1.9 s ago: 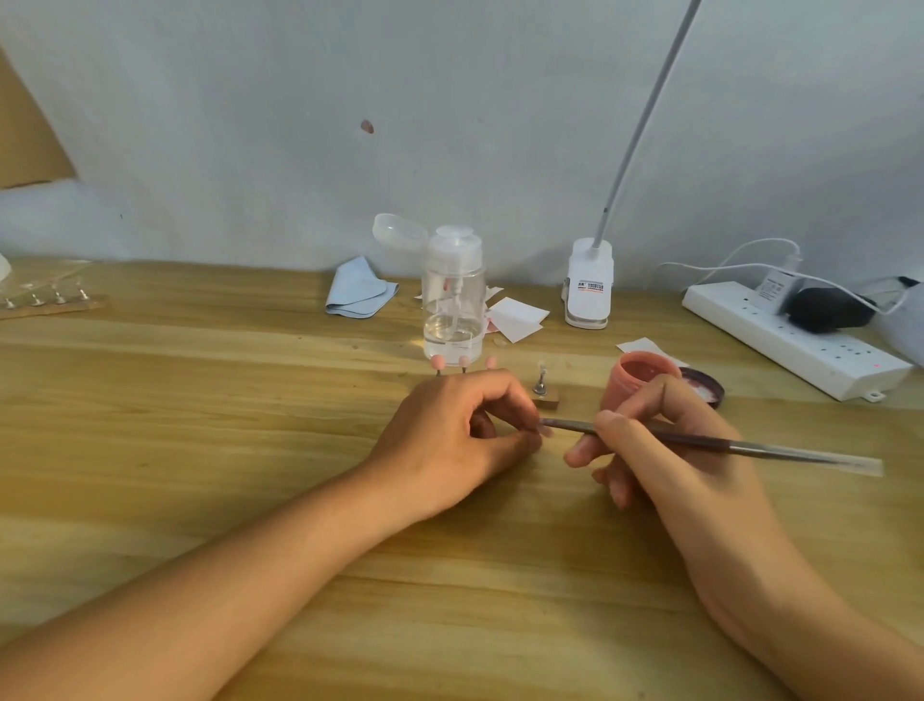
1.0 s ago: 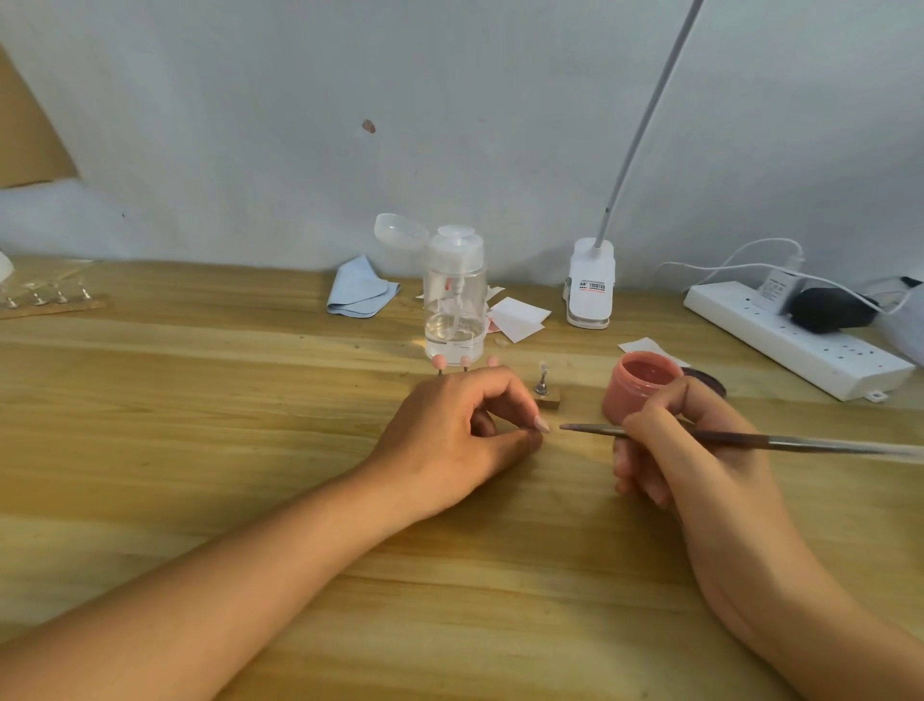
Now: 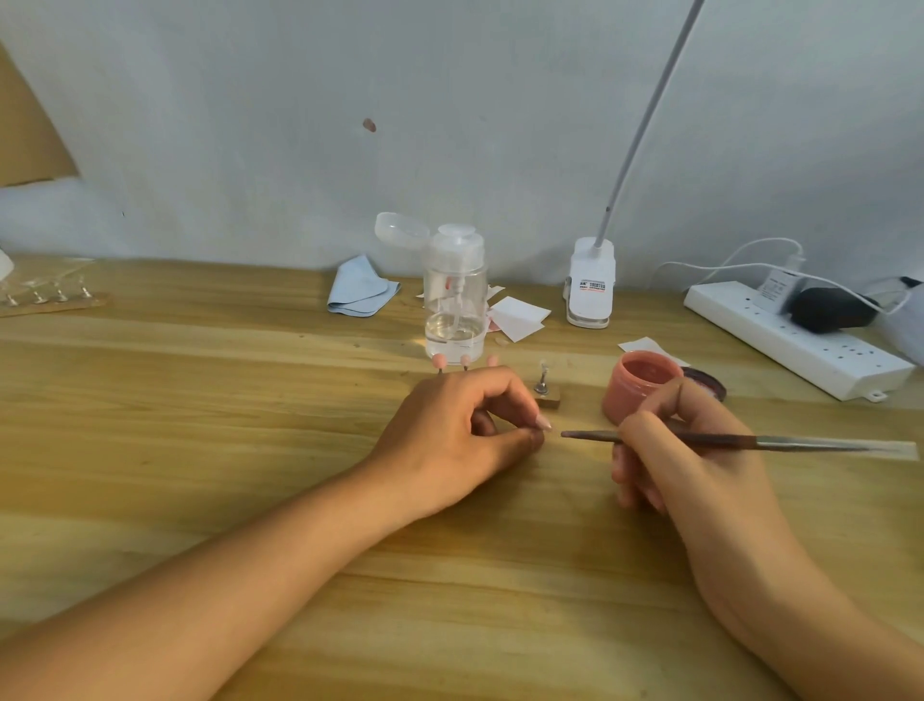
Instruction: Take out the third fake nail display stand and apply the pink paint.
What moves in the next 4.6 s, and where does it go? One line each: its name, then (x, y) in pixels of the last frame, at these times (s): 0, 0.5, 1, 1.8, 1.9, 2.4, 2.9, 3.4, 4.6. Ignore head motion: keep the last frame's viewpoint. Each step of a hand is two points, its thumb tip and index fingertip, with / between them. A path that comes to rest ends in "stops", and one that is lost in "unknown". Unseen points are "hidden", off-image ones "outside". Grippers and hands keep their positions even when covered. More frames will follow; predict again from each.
nail brush with brown and silver handle: (739, 442) (744, 438) (743, 439) (697, 461) (694, 463) (692, 477) (707, 469) (702, 473) (659, 485)
wooden base strip with fake nail stands: (537, 399) (537, 399) (537, 399) (537, 399) (537, 399) (537, 399) (489, 391) (522, 408) (552, 426)
metal stand with pale pink fake nail: (543, 423) (542, 422) (541, 418) (568, 423) (570, 423) (578, 428) (596, 413) (596, 412) (595, 420)
metal stand with clear fake nail: (541, 379) (541, 379) (541, 379) (541, 379) (541, 379) (542, 378) (542, 377) (583, 401) (622, 418)
left hand: (542, 439)/(545, 432) (542, 435)/(540, 430) (540, 434)/(539, 428) (567, 430)/(569, 425) (567, 432)/(575, 427) (574, 438)/(567, 399) (466, 399)/(428, 359) (496, 416)/(497, 393) (521, 435)/(520, 406)
right hand: (622, 427)/(642, 437) (628, 415)/(646, 437) (634, 415)/(650, 434) (564, 441)/(606, 390) (558, 436)/(609, 387) (567, 441)/(609, 382) (576, 424)/(624, 377) (585, 425)/(628, 374) (591, 436)/(612, 386)

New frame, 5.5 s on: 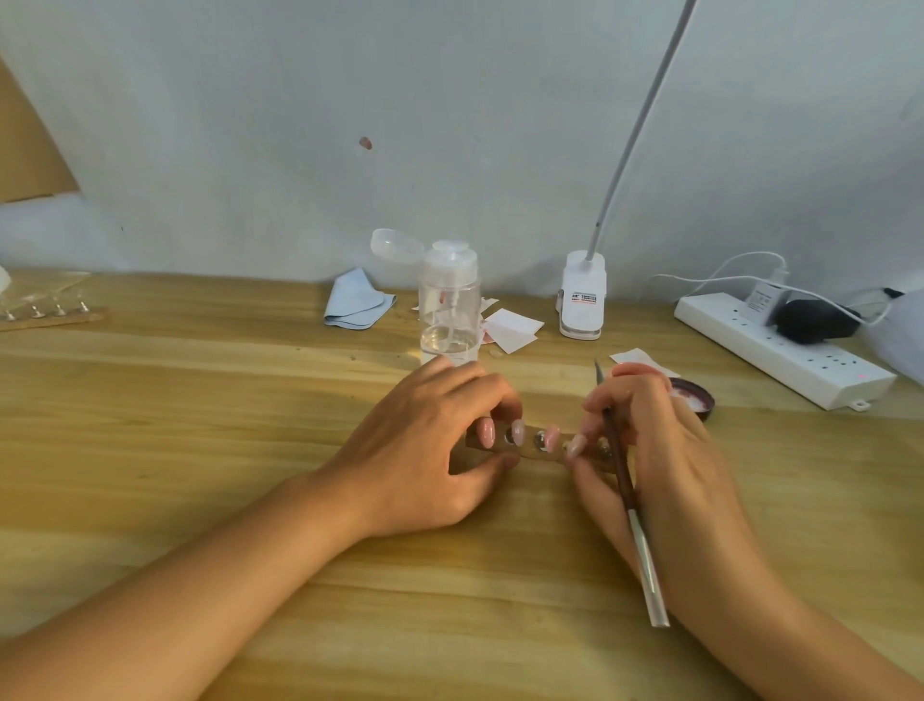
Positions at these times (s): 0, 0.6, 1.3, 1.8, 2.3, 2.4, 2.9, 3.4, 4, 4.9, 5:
nail brush with brown and silver handle: (628, 496) (621, 484) (770, 420) (738, 411) (768, 421) (741, 442) (730, 524) (721, 521) (716, 526) (704, 546) (708, 546)
wooden base strip with fake nail stands: (540, 445) (532, 441) (522, 432) stops
metal stand with pale pink fake nail: (576, 444) (565, 438) (569, 430) (571, 425) (575, 422) (571, 420) (572, 421) (571, 425) (573, 424) stops
metal stand with clear fake nail: (602, 445) (592, 440) (591, 426) stops
left hand: (515, 452)/(517, 431) (504, 456)/(507, 425) (500, 444)/(507, 414) (507, 431)/(513, 411) (510, 436)/(515, 412) (510, 434)/(510, 413) (508, 434)/(509, 413) (509, 436)/(510, 413) (509, 438)/(510, 414) (511, 430)/(511, 412) (511, 430)/(511, 412)
right hand: (574, 465)/(587, 417) (577, 474)/(581, 407) (692, 387)/(696, 391) (669, 374)/(674, 385) (695, 366)/(685, 369) (655, 380)/(650, 371) (596, 448)/(612, 434) (583, 446)/(600, 437) (583, 444)/(605, 434) (576, 455)/(597, 444) (581, 459)/(601, 451)

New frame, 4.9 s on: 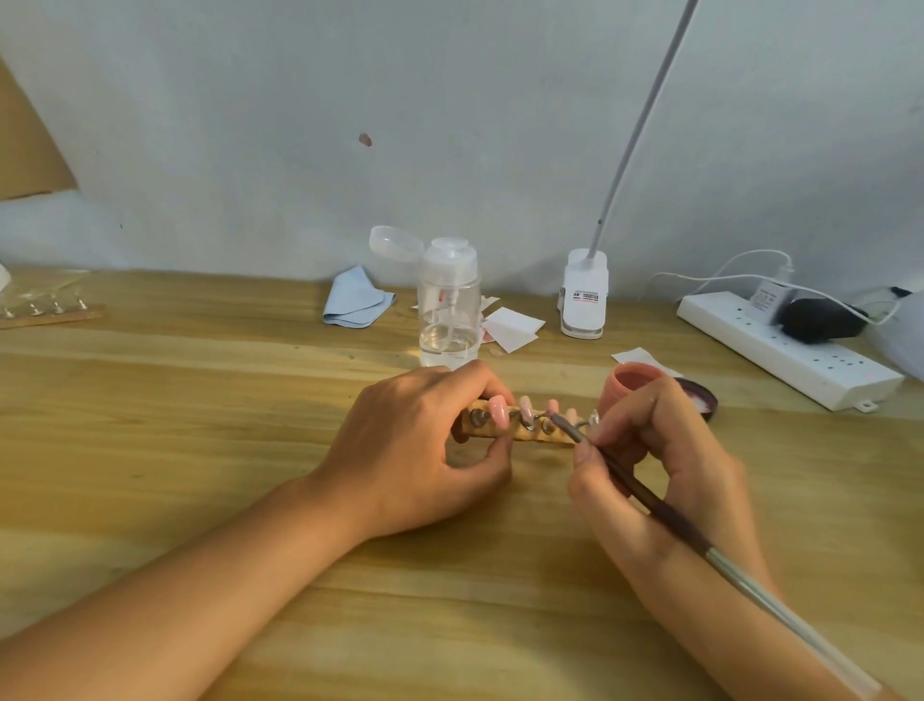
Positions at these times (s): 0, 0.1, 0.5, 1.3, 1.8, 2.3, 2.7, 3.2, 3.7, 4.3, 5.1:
nail brush with brown and silver handle: (707, 551) (711, 551) (720, 554) (718, 551) (700, 549) (710, 557) (701, 553) (755, 505) (771, 409) (765, 407) (736, 474)
right hand: (576, 456)/(598, 445) (581, 460)/(602, 452) (582, 461)/(604, 453) (584, 456)/(608, 448) (575, 453)/(599, 442) (573, 468)/(601, 459) (569, 456)/(604, 450) (632, 385)/(651, 375) (681, 383)/(683, 393) (680, 376)/(682, 382) (613, 424)/(620, 427)

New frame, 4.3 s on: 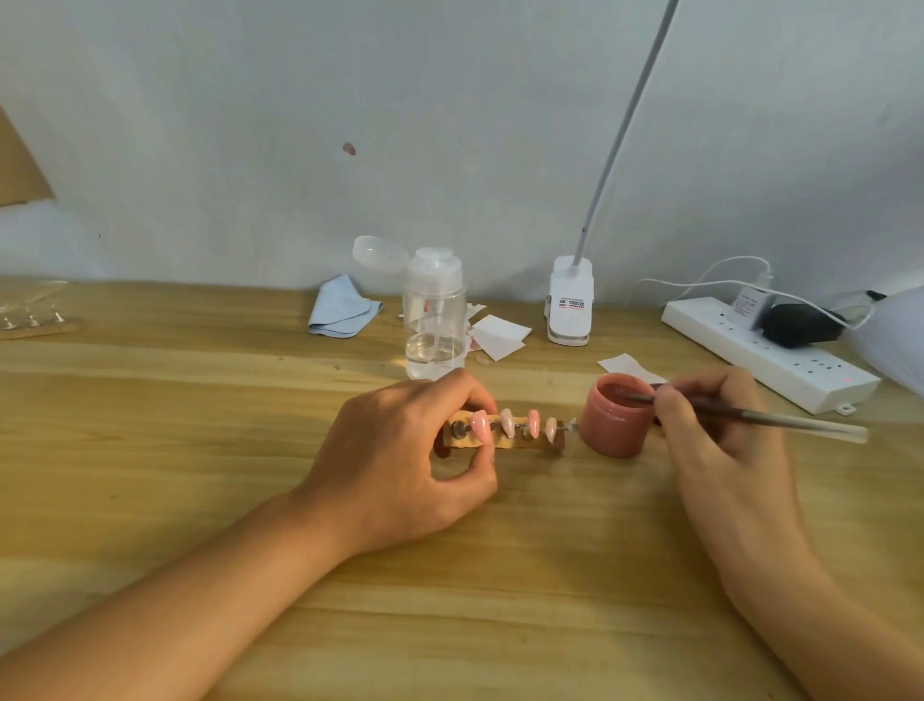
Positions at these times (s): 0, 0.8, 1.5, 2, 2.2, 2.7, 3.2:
nail brush with brown and silver handle: (746, 415) (717, 485) (705, 487) (710, 483) (710, 485) (697, 510) (691, 521)
right hand: (663, 384)/(666, 391) (596, 437)/(603, 439) (586, 434)/(604, 442) (592, 427)/(608, 442) (601, 427)/(616, 435) (561, 458)/(563, 497) (557, 459)/(552, 455)

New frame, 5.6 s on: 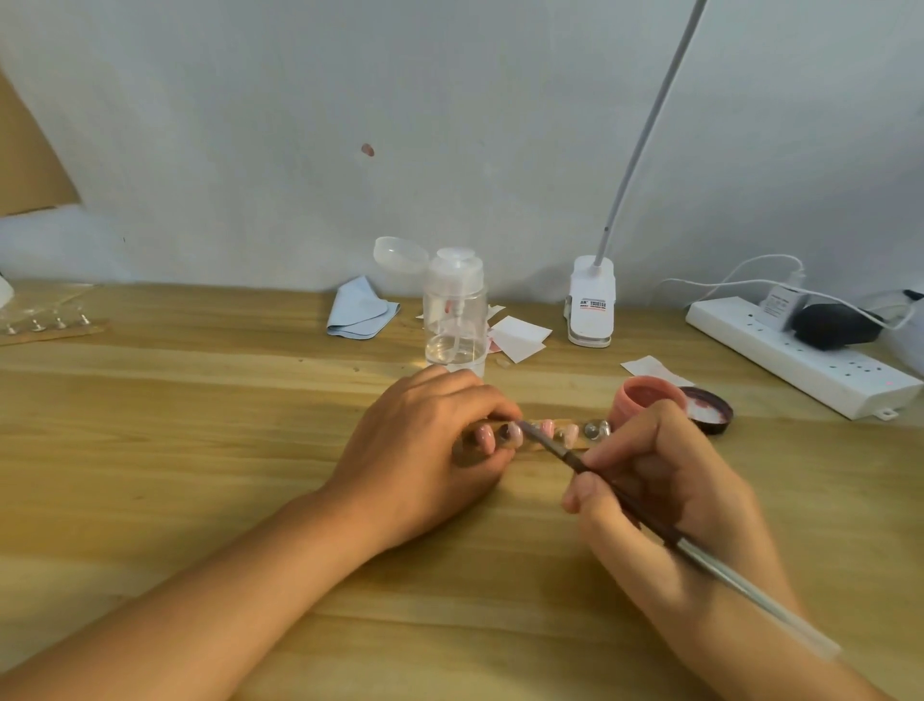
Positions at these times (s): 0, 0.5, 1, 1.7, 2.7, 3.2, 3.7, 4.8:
nail brush with brown and silver handle: (676, 539) (660, 525) (676, 537) (696, 531) (688, 508) (708, 513) (736, 472) (673, 451)
metal stand with pale pink fake nail: (570, 434) (569, 434) (569, 432) (564, 425) (546, 426) (547, 423) (549, 411) (568, 439)
metal stand with clear fake nail: (596, 429) (598, 430) (597, 429) (592, 426) (581, 419) (578, 421) (583, 403) (612, 436)
left hand: (508, 439)/(517, 424) (507, 444)/(521, 419) (513, 446)/(522, 419) (503, 451)/(509, 432) (495, 452)/(495, 428) (496, 453)/(494, 429) (498, 443)/(509, 417) (509, 465)/(514, 436)
right hand: (550, 467)/(571, 475) (560, 486)/(587, 477) (574, 495)/(595, 485) (598, 478)/(609, 467) (589, 457)/(615, 455) (602, 474)/(622, 463) (676, 386)/(663, 372) (605, 452)/(629, 411)

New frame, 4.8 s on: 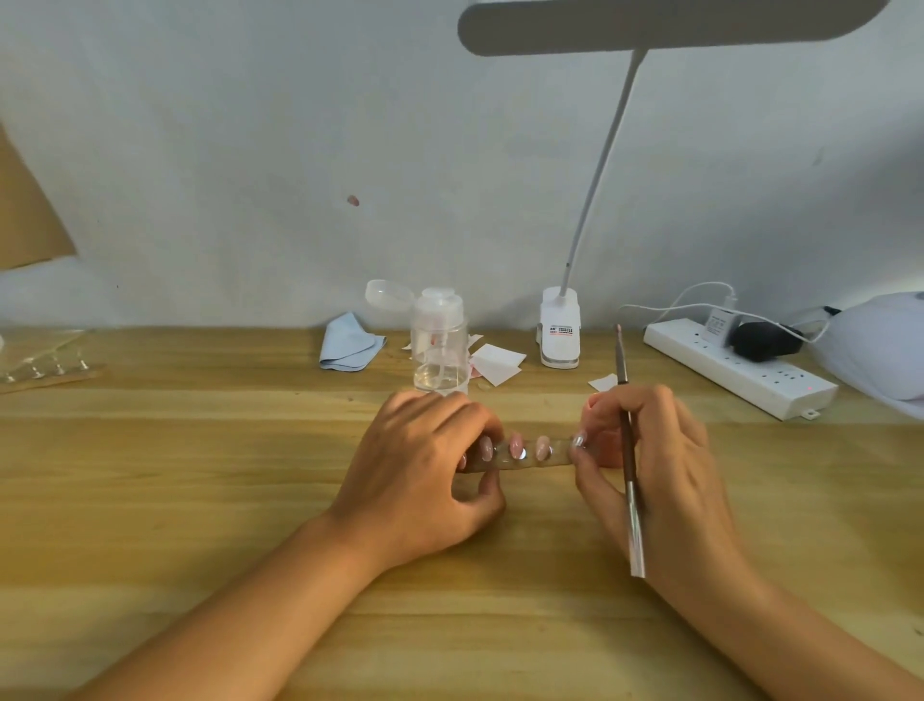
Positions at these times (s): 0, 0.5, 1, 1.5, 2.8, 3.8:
nail brush with brown and silver handle: (628, 452) (624, 449) (613, 455) (631, 452) (714, 441) (699, 466)
wooden base strip with fake nail stands: (518, 455) (485, 436) (465, 434) (463, 426) stops
metal stand with pale pink fake nail: (543, 449) (495, 426) (481, 418) stops
metal stand with clear fake nail: (579, 444) (582, 438) (567, 448) (578, 435) (533, 448) (534, 460)
left hand: (494, 474)/(497, 449) (460, 460)/(461, 438) (454, 445)/(441, 404) (577, 488)/(591, 440) (527, 461)/(541, 459) (529, 466)/(539, 467)
right hand: (574, 458)/(590, 421) (572, 454)/(592, 418) (561, 463)/(585, 422) (559, 455)/(602, 412) (643, 419)/(652, 431) (600, 437)/(608, 442)

